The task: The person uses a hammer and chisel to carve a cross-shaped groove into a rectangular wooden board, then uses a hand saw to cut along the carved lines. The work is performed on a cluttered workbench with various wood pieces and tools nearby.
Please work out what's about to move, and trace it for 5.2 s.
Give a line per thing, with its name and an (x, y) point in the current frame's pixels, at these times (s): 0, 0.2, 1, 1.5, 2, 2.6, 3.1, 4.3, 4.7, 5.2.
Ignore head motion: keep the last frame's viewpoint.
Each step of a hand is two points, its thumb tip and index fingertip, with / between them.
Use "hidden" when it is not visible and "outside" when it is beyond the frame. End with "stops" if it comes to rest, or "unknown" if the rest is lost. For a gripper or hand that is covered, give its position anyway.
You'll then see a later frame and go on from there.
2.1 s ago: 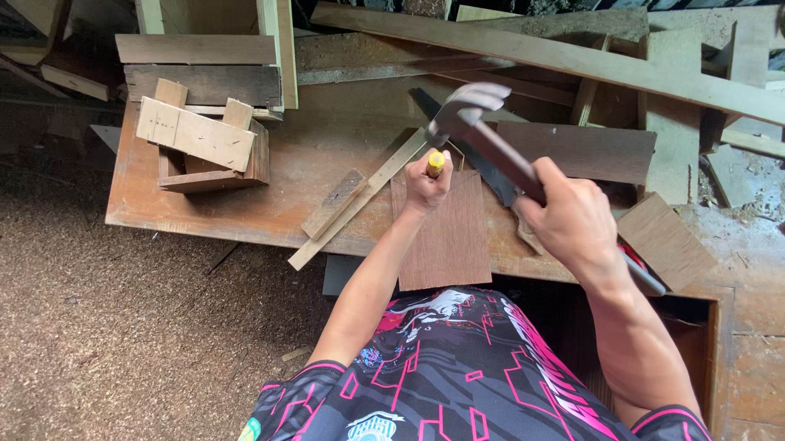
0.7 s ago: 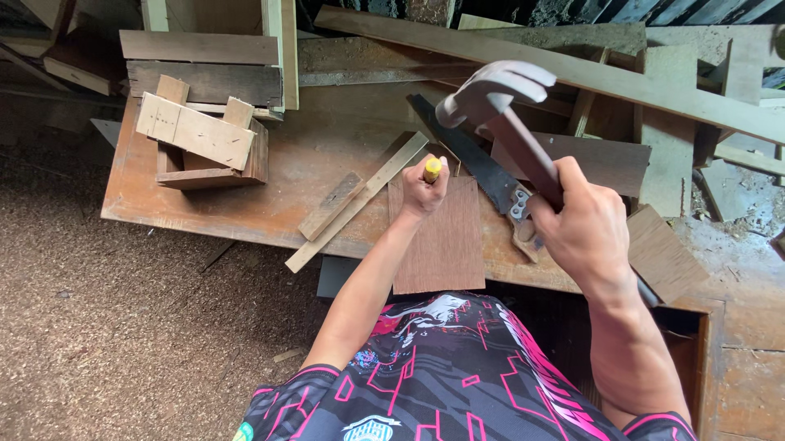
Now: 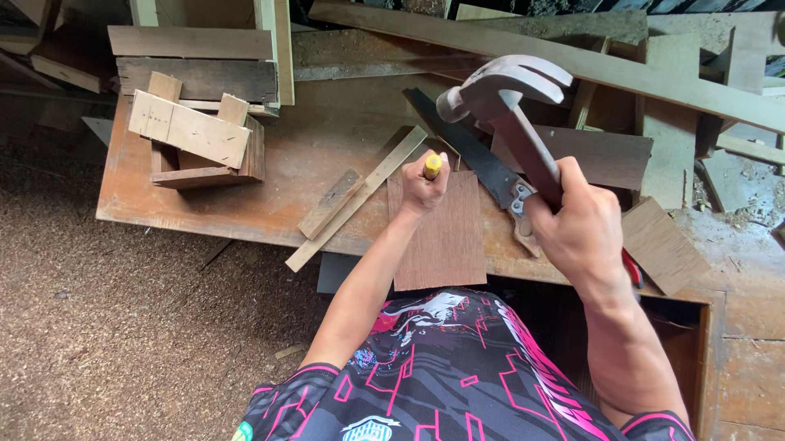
claw hammer with wooden handle: (537, 162) (524, 205) (556, 207) (527, 206) (493, 177) (518, 140) stops
yellow-handled chisel: (432, 170) (432, 174) (374, 164) (378, 157) (369, 163) (369, 167) (372, 164) (385, 153) stops
reddish rectangular wooden board with carved lines: (437, 230) (437, 230) (437, 230) (437, 230) (437, 230) (437, 230) (426, 205) (401, 221) stops
left hand: (447, 158)/(434, 175) (450, 163)/(440, 173) (365, 134)/(368, 153) (378, 128)/(378, 144) (353, 145)/(356, 145) (345, 149)/(346, 155) (347, 146)/(348, 153) (359, 132)/(363, 135) (346, 132)/(354, 140) (352, 137)/(357, 142)
right hand: (529, 194)/(547, 179) (516, 216)/(527, 198) (530, 213)/(549, 203) (519, 220)/(532, 206) (489, 196)/(498, 188) (457, 197)/(461, 151) (430, 206)/(469, 155) (436, 239)/(443, 190) stops

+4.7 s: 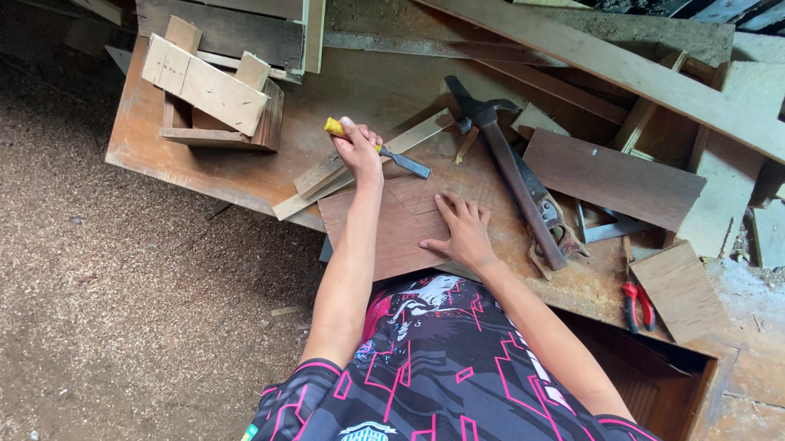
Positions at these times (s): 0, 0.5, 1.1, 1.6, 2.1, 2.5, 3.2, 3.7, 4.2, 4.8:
claw hammer with wooden handle: (515, 181) (515, 181) (515, 181) (515, 181) (518, 183) (514, 162) (456, 118) (465, 119) (460, 114) (490, 119)
yellow-handled chisel: (378, 148) (379, 151) (384, 157) (392, 152) (394, 157) (395, 154) (395, 148) (399, 151) stops
left hand: (344, 120)/(352, 129) (349, 126)/(355, 132) (371, 137)/(367, 137) (387, 137)/(378, 136) (389, 138)/(379, 137) (394, 135)/(384, 136) (397, 138)/(389, 134) (406, 139)/(396, 137) stops
right hand: (422, 246)/(439, 197) (422, 246)/(439, 196) (425, 243)/(439, 199) (427, 245)/(439, 200) (508, 195)/(535, 181) (508, 167)/(521, 158) (411, 121)/(460, 100) (431, 124)/(477, 102) (436, 119)/(485, 105) (455, 120)/(509, 109)

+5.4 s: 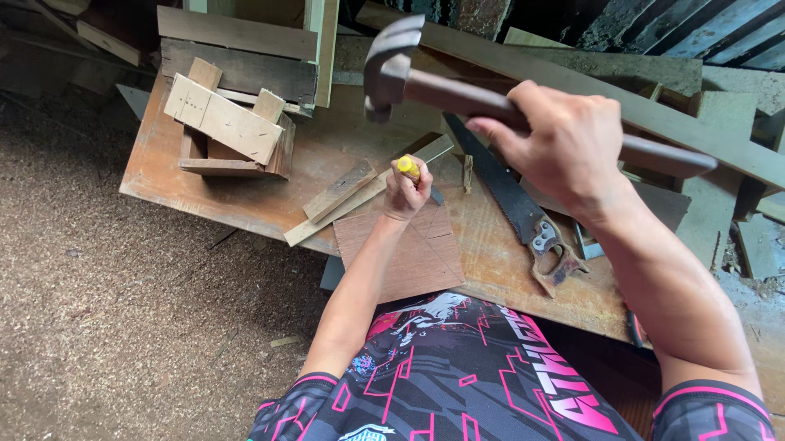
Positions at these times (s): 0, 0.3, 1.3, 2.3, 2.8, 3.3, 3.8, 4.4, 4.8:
claw hammer with wooden handle: (521, 115) (547, 136) (559, 169) (579, 177) (557, 170) (557, 172) (556, 169) (556, 174) (550, 178)
yellow-handled chisel: (418, 179) (418, 176) (402, 173) (398, 182) (414, 180) (421, 181) (428, 179) (431, 181) (434, 181)
left hand: (425, 166)/(413, 164) (426, 167)/(414, 163) (394, 153)/(390, 156) (382, 163)/(383, 165) (411, 164)/(408, 165) (427, 167)/(419, 160) (437, 171)/(427, 161) (440, 174)/(426, 159) (444, 174)/(433, 166)
right hand: (471, 133)/(519, 121) (473, 147)/(517, 135) (504, 169)/(547, 161) (521, 173)/(564, 168) (492, 168)/(535, 164) (481, 170)/(528, 166) (480, 174)/(524, 166) (484, 175)/(526, 166) (491, 185)/(533, 175)

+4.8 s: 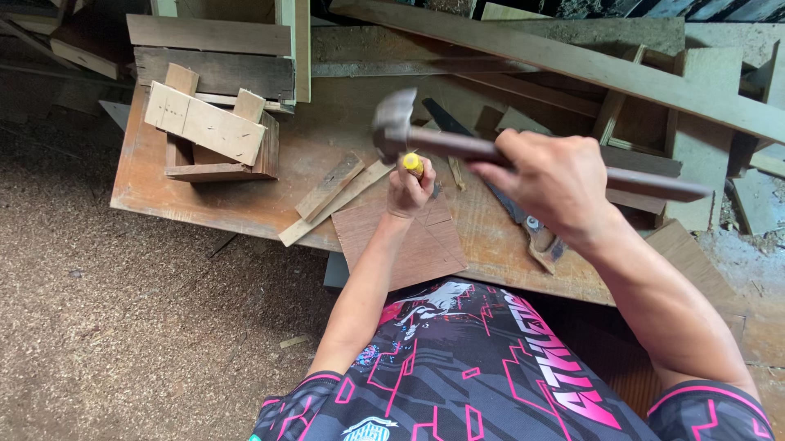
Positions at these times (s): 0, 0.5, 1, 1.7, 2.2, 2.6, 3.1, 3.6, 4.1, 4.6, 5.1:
claw hammer with wooden handle: (527, 159) (528, 139) (536, 127) (526, 137) (556, 135) (551, 164) (566, 170) (563, 172) (559, 174) (557, 168) (545, 160)
yellow-handled chisel: (420, 173) (419, 177) (419, 174) (422, 174) (424, 170) (421, 171) (383, 178) (382, 184) (386, 182) (393, 182) (397, 177)
left hand: (429, 164)/(417, 158) (429, 168)/(413, 160) (428, 168)/(406, 160) (433, 165)/(420, 162) (433, 165)/(417, 159) (432, 164)/(422, 162) (363, 162)/(365, 166) (361, 170)/(365, 174) (370, 167)/(372, 171) (386, 170)/(383, 172) (398, 170)/(390, 168)
right hand: (470, 172)/(511, 158) (486, 155)/(533, 149) (484, 144)/(531, 132) (487, 154)/(531, 147) (503, 148)/(551, 141) (487, 176)/(530, 170) (502, 173)/(545, 167) (499, 176)/(542, 170) (494, 178)/(537, 173) (488, 176)/(530, 167) (476, 171)/(519, 161)

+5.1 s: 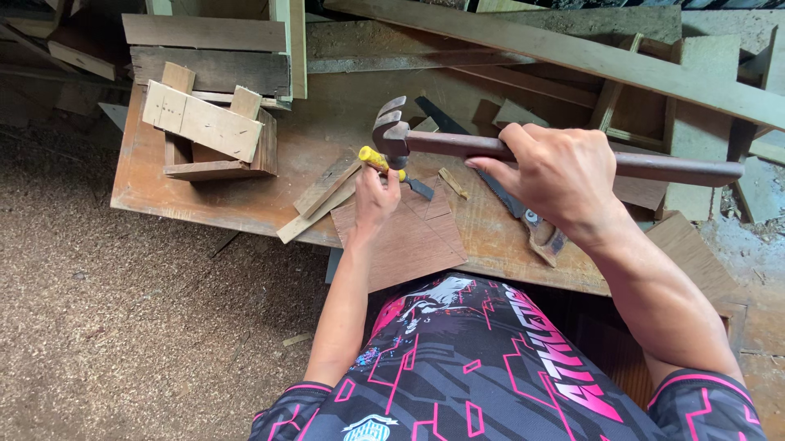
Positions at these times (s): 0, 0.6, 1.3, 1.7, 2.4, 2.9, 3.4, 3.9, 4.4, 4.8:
claw hammer with wooden handle: (542, 153) (523, 150) (547, 149) (535, 158) (539, 159) (530, 168) (514, 162) (511, 155) (541, 171) (548, 176)
yellow-handled chisel: (395, 173) (401, 175) (410, 176) (413, 175) (414, 177) (411, 181) (408, 178) (409, 183) (379, 182) (374, 188)
left hand: (395, 166)/(387, 164) (406, 168)/(396, 165) (420, 171)/(407, 167) (425, 172)/(410, 168) (420, 172)/(408, 164) (421, 176)/(409, 165) (418, 175)/(405, 173) (419, 177)/(405, 174) (362, 169)/(362, 173) (351, 174)/(353, 180)
right hand: (472, 166)/(516, 155) (458, 162)/(502, 151) (468, 159)/(513, 148) (465, 170)/(506, 155) (468, 174)/(505, 161) (469, 179)/(506, 166) (462, 180)/(498, 163) (475, 171)/(508, 153) (478, 172)/(515, 163) (483, 178)/(522, 171)

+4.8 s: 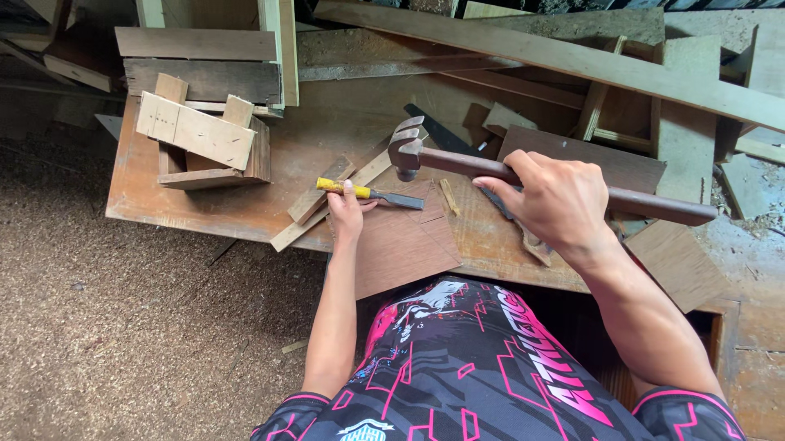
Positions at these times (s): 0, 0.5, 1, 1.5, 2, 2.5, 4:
claw hammer with wooden handle: (540, 180) (536, 180) (540, 179) (543, 177) (524, 159) (516, 157) (509, 164)
yellow-handled chisel: (370, 194) (374, 190) (379, 179) (378, 180) (389, 175) (399, 178) (408, 178)
left hand: (347, 181)/(350, 187) (354, 177)/(354, 178) (362, 165)/(361, 167) (365, 167)/(361, 170) (388, 168)/(378, 162) (405, 171)/(393, 167) (416, 174)/(402, 171)
right hand: (477, 183)/(514, 176) (473, 186)/(510, 174) (477, 184)/(513, 175) (477, 182)/(514, 174) (455, 168)/(493, 157) (445, 164)/(487, 156) (465, 179)/(504, 169)

